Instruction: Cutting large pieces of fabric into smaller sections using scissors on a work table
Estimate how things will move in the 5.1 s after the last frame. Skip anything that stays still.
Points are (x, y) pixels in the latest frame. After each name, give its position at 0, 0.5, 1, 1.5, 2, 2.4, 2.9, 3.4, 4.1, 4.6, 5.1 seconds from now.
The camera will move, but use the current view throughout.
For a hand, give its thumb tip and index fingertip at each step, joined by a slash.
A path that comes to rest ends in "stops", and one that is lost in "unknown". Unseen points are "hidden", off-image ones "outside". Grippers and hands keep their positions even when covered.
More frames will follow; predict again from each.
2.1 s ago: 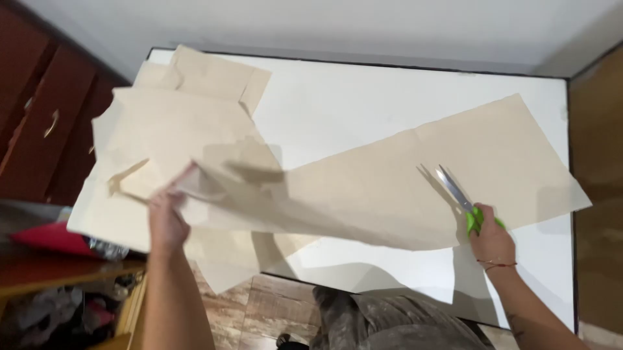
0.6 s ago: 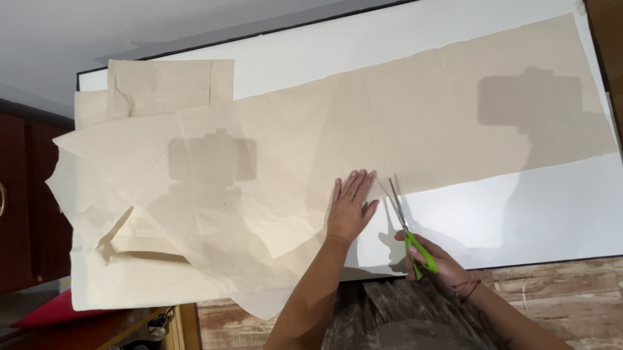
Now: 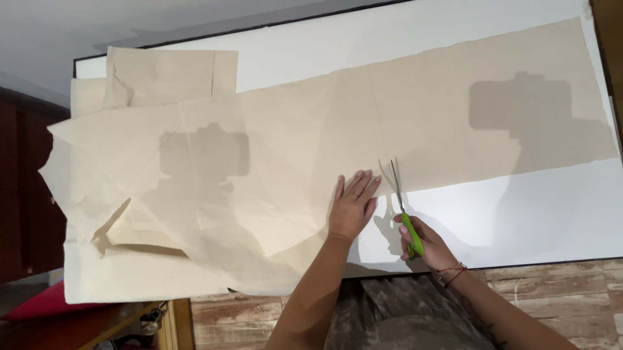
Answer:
green-handled scissors: (404, 215) (405, 218) (405, 207) (401, 192) (400, 192) (398, 169) (398, 172) (397, 147) (397, 136) (393, 131) (390, 121)
left hand: (375, 197)/(381, 178) (375, 197)/(381, 178) (384, 189)/(385, 188) (384, 189)/(385, 189) (385, 191)/(385, 191) (387, 190)/(386, 190) (388, 190)/(385, 190) (388, 189)/(387, 189) (390, 192)/(388, 193) (386, 192)/(386, 194) (386, 189)/(383, 194)
right hand: (401, 224)/(394, 222) (399, 229)/(396, 227) (401, 218)/(394, 217) (395, 201)/(391, 202) (397, 201)/(390, 204) (391, 176)/(390, 188) (389, 181)/(392, 195) (391, 155)/(393, 163) (393, 146)/(396, 150) (384, 141)/(388, 150) (383, 130)/(387, 138)

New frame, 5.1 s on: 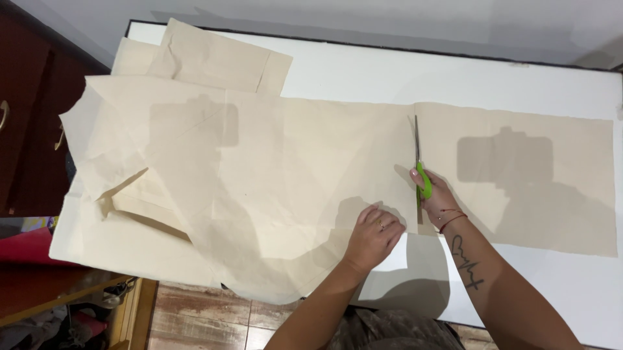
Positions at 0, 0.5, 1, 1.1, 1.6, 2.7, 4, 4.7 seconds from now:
green-handled scissors: (419, 162) (420, 149) (418, 146) (420, 139) (421, 130) outside (431, 192) (355, 216)
long beige fabric strip: (346, 164) (346, 164) (346, 164) (346, 164) (346, 164) (502, 178) (480, 128) (480, 128)
long beige fabric strip: (251, 262) (251, 262) (251, 262) (251, 262) (251, 262) (251, 262) (251, 262) (231, 202)
left hand: (403, 227)/(399, 231) (402, 227)/(399, 231) (401, 228)/(397, 232) (403, 230)/(400, 234) (401, 229)/(397, 233) (398, 221)/(393, 197) (221, 293)/(207, 299) (238, 281)/(240, 280)
right hand: (410, 170)/(410, 177) (413, 154)/(411, 163) (410, 152)/(408, 159) (409, 141)/(407, 149) (414, 136)/(413, 144) (616, 176)/outside (426, 219)/(435, 188) (351, 241)/(352, 211)

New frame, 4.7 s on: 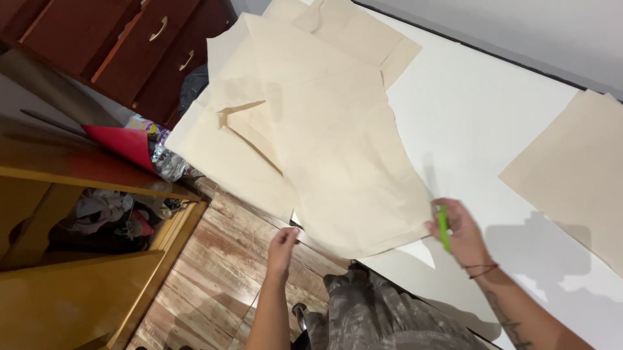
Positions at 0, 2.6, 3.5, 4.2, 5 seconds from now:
green-handled scissors: (439, 206) hidden (505, 320) (474, 278) (477, 278)
long beige fabric strip: (331, 151) (601, 142) (474, 177) (438, 168) (438, 168)
left hand: (299, 228)/(298, 228) (361, 18)/(367, 24) (372, 206)/(379, 184) (452, 237)/(458, 212) (456, 235)/(461, 214)

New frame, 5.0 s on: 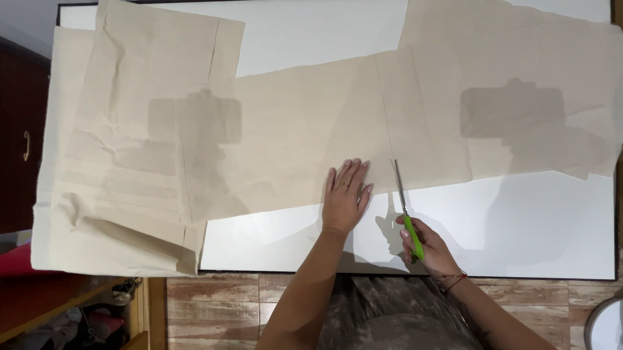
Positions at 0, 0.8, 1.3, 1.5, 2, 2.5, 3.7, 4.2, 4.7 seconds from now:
green-handled scissors: (406, 215) (407, 202) (404, 195) (404, 195) (403, 172) (402, 173) (399, 142) (396, 129) (390, 129)
left hand: (371, 186)/(367, 164) (389, 190)/(388, 190) (390, 191)/(388, 190) (390, 191)/(388, 192) (388, 191)/(388, 193) (388, 192)/(389, 193) (389, 195)/(388, 196) (388, 192)/(387, 194) (347, 162)/(329, 139)
right hand: (401, 228)/(395, 224) (405, 215)/(395, 212) (400, 207)/(393, 205) (397, 209)/(393, 206) (397, 183)/(393, 191) (394, 186)/(393, 192) (394, 156)/(395, 158) (391, 143)/(394, 146) (377, 141)/(389, 136)

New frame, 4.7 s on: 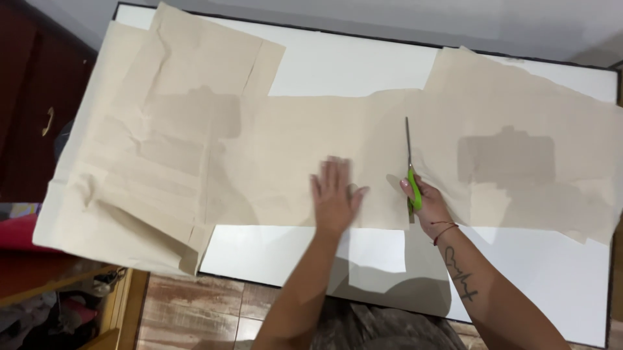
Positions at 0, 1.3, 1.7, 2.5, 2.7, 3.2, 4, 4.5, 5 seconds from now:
green-handled scissors: (411, 168) (410, 135) (409, 133) (404, 144) (456, 186) (599, 170) (570, 143) outside (542, 196)
beige fabric piece with curved end: hidden hidden hidden (519, 167) (519, 167) (519, 167) (559, 163) outside outside
left hand: (364, 192)/(351, 167) (359, 199)/(338, 168) (359, 199)/(337, 168) (356, 198)/(338, 167) (343, 199)/(331, 172) (419, 224)/(423, 218) (426, 226)/(432, 211) (443, 182)/(449, 161) (384, 235)/(375, 205)
right hand: (398, 177)/(408, 174) (399, 141)/(400, 141) (401, 140)/(402, 144) (396, 154)/(396, 148) (463, 205)/(458, 187) (587, 187)/(608, 173) (566, 162)/(579, 148) outside (559, 196)/(558, 184)

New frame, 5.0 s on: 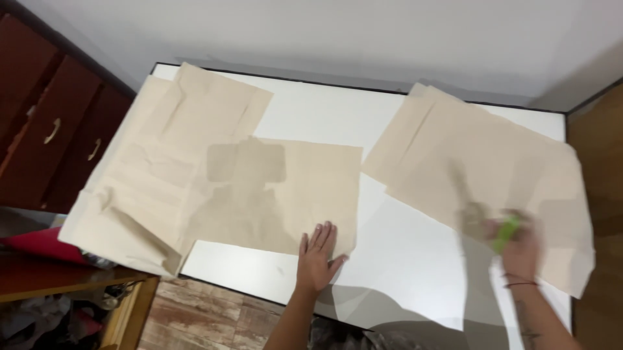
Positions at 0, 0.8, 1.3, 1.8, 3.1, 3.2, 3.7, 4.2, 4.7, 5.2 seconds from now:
green-handled scissors: (498, 226) (519, 187) (409, 285) (359, 307) (347, 292) (347, 292) (347, 275) (348, 272) (349, 251) (351, 249)
long beige fabric strip: (273, 194) (413, 209) (446, 208) stops
left hand: (343, 255)/(335, 225) (314, 261)/(314, 239) (341, 260)/(334, 256) (339, 262)/(337, 266) (339, 263)/(332, 267) (339, 264)/(332, 267) (345, 270)/(341, 271) (347, 270)/(344, 271) (347, 270)/(343, 273) (341, 269)/(337, 273)
right hand: (512, 225)/(512, 214) (500, 205)/(521, 194) (421, 298)/(408, 286) (357, 323)/(349, 316) (338, 306)/(336, 302) (338, 308)/(337, 303) (339, 285)/(339, 286) (339, 282)/(340, 284) (341, 260)/(340, 266) (343, 258)/(344, 264)

